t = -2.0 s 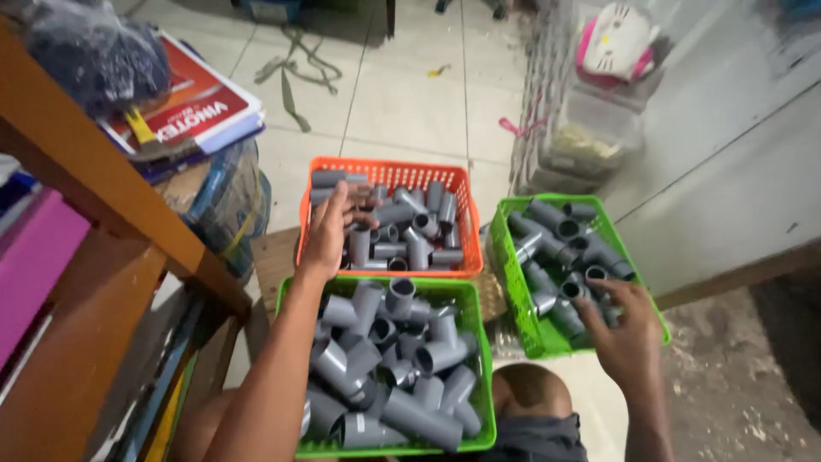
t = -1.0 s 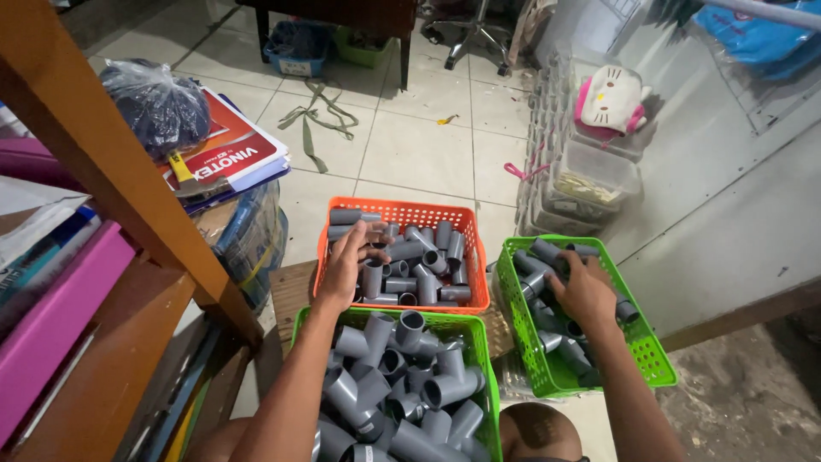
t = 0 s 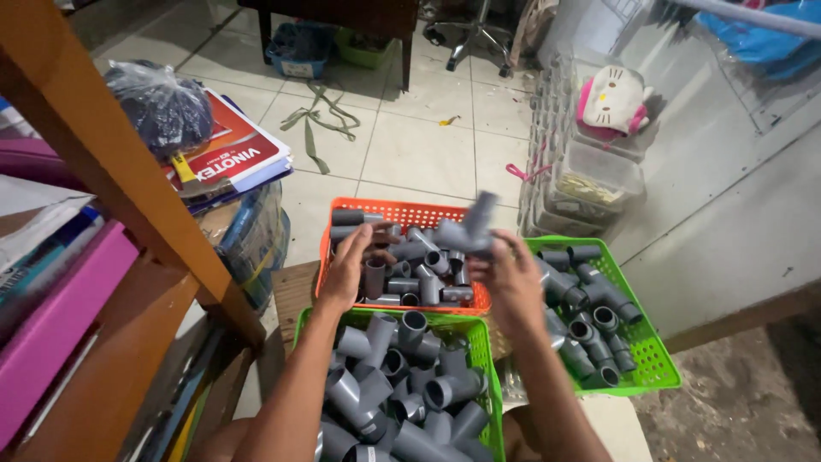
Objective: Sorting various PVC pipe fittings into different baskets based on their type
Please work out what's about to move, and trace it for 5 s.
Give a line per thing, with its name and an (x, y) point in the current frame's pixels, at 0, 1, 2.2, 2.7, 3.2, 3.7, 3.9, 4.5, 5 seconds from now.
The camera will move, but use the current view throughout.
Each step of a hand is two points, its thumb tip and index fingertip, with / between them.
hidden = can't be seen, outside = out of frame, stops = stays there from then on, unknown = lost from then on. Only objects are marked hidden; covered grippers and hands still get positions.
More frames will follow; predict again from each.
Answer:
gray PVC tee fitting: (468, 231) (382, 247) (399, 366) stops
gray PVC tee fitting: (605, 290) (605, 290) (605, 290) (605, 290) (597, 283) (596, 287) (601, 288) (635, 279) (451, 237)
left hand: (368, 226)/(389, 223) (366, 225)/(370, 242) (389, 225)/(395, 220) (394, 240)/(400, 234) (394, 241)/(400, 236) (394, 241)/(400, 236) (393, 240)/(398, 236) (390, 242)/(400, 240) (382, 232)/(399, 231)
right hand: (497, 244)/(494, 232) (456, 239)/(450, 233) (438, 240)/(442, 230) (532, 241)/(535, 231) (593, 299)/(605, 278) (595, 304)/(608, 282) (605, 301)/(614, 283) (644, 300)/(661, 286) (459, 253)/(470, 227)

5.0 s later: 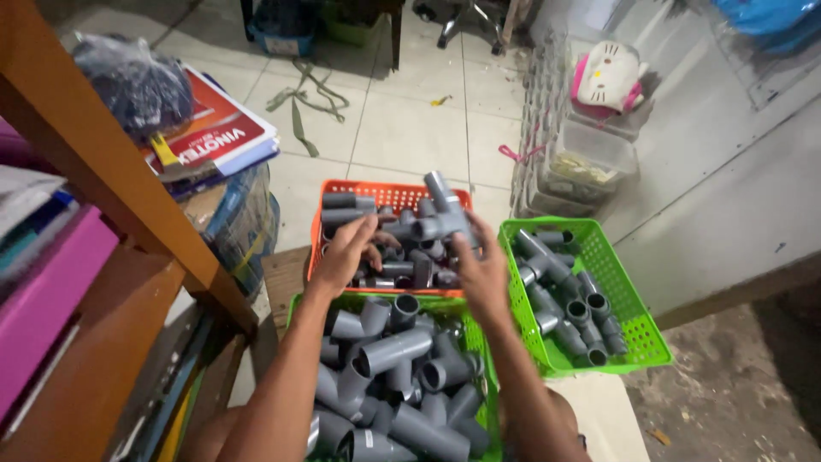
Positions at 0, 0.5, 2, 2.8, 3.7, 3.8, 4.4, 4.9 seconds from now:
gray PVC tee fitting: (445, 221) (423, 214) (393, 224) (452, 219) (439, 321) stops
gray PVC tee fitting: (545, 261) (545, 261) (545, 261) (545, 261) (539, 259) (537, 258) (549, 223) (399, 217)
left hand: (374, 216)/(391, 216) (383, 229)/(383, 214) (360, 209)/(361, 211) (358, 211)/(368, 213) (356, 212)/(369, 213) (356, 209)/(368, 211) (358, 208)/(371, 212) (393, 232)/(383, 216)
right hand: (453, 237)/(464, 210) (434, 231)/(450, 205) (421, 236)/(425, 226) (476, 238)/(487, 225) (538, 279)/(552, 258) (541, 283)/(550, 252) (552, 252)/(560, 226) (408, 238)/(419, 205)

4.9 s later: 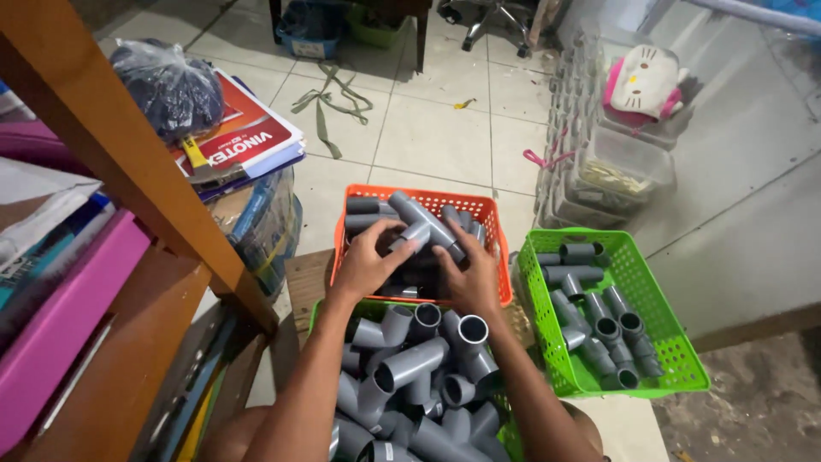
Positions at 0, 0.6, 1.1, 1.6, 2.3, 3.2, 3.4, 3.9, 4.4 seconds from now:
gray PVC tee fitting: (423, 227) (411, 213) (428, 224) (449, 218) (454, 258) (458, 273) (484, 284) (387, 428) (382, 435)
left hand: (418, 244)/(407, 227) (403, 229)/(393, 216) (413, 239)/(407, 225) (418, 245)/(412, 229) (394, 240)/(398, 233) (420, 259)/(417, 241) (409, 244)/(405, 243) (397, 233)/(399, 222) (397, 232)/(402, 229)
right hand: (432, 249)/(444, 215) (454, 248)/(475, 237) (451, 246)/(465, 218) (461, 243)/(472, 217) (488, 268)/(490, 243) (486, 297)/(495, 279) (506, 301)/(516, 284) (413, 448)/(409, 417) (520, 356)/(521, 337)

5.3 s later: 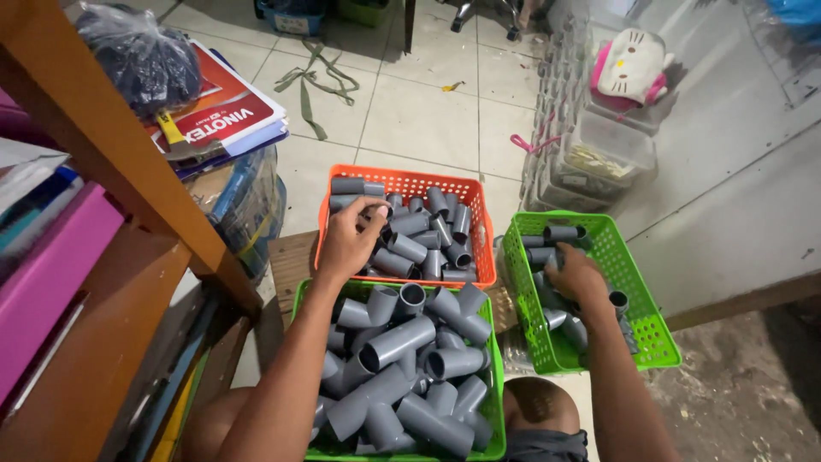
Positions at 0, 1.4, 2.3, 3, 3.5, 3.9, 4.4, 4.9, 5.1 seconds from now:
gray PVC tee fitting: (544, 257) (412, 223) (356, 189) (325, 235) (317, 337) (327, 352) stops
left hand: (381, 214)/(386, 206) (406, 229)/(403, 215) (349, 190)/(350, 192) (315, 240)/(311, 227) (306, 349)/(300, 326) (287, 371)/(284, 342) (358, 352)/(366, 342) (349, 354)/(359, 344) (344, 357)/(356, 346)
right hand: (545, 267)/(557, 245) (440, 223)/(440, 216) (498, 363)/(515, 326) (483, 394)/(485, 370) (473, 395)/(483, 372) (492, 392)/(487, 359) (584, 327)/(592, 293) (589, 305)/(595, 285) (618, 290)/(623, 287)

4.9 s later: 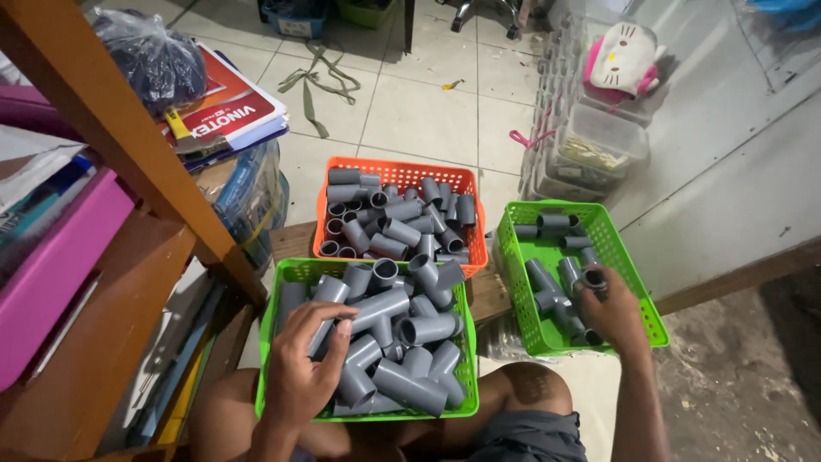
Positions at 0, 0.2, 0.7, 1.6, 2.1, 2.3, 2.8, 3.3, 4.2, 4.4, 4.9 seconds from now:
short gray PVC coupling: (594, 278) (613, 277) (445, 315) (332, 240) (332, 240) (332, 240) (332, 240) (332, 240) (332, 240) hidden hidden
gray PVC tee fitting: (550, 294) (550, 294) (550, 294) (545, 283) (548, 292) (549, 284) (557, 271) (556, 271) (439, 309) (455, 311) (456, 292)
left hand: (344, 322)/(355, 315) (340, 324)/(351, 316) (448, 340)/(459, 286) (285, 321)/(291, 299) (286, 328)/(294, 312) (287, 326)/(296, 313) (284, 328)/(295, 317) (272, 328)/(282, 317) (368, 289)/(381, 282) (383, 266)/(386, 234) (361, 221)/(369, 226)
right hand: (583, 289)/(588, 270) (608, 271)/(614, 270) (455, 324)/(452, 289) (540, 303)/(547, 269) (546, 311)/(556, 271) (554, 305)/(559, 273) (533, 290)/(532, 260) (564, 281)/(562, 254) (469, 314)/(440, 281) (481, 316)/(453, 284) (475, 302)/(451, 268)

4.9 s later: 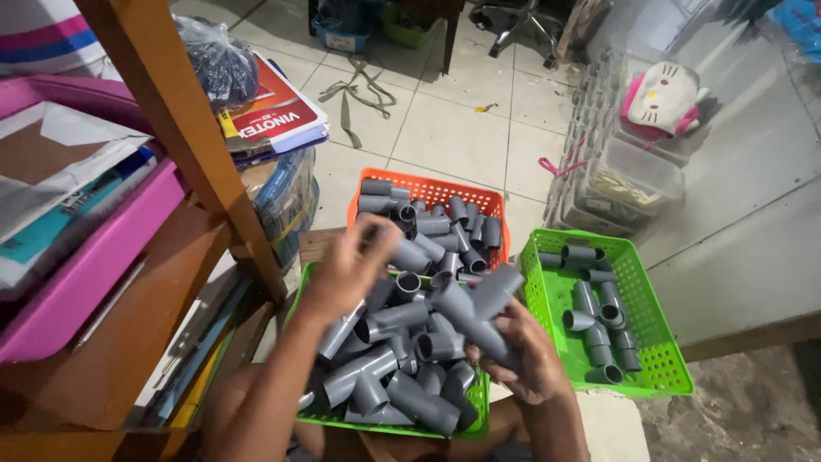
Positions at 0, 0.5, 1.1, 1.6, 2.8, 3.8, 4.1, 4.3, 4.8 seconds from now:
gray PVC tee fitting: (477, 312) (473, 308) (403, 262) (417, 302) (368, 347) (356, 350) stops
gray PVC tee fitting: (613, 316) (613, 316) (613, 316) (613, 316) (607, 295) (624, 312) (632, 306) (633, 306) (459, 282)
left hand: (393, 233)/(399, 238) (403, 252)/(410, 226) (384, 261)/(376, 255) (403, 283)/(403, 286) (349, 388)/(364, 367) (305, 373)/(321, 362) (307, 363)/(324, 353) (314, 362)/(331, 355) (468, 338)/(444, 264)
right hand: (495, 324)/(473, 288) (488, 317)/(475, 283) (460, 284)/(452, 280) (450, 256)/(429, 244) (578, 322)/(601, 290) (629, 321)/(641, 305) (658, 315)/(668, 313) (676, 319)/(663, 322) (510, 295)/(492, 278)

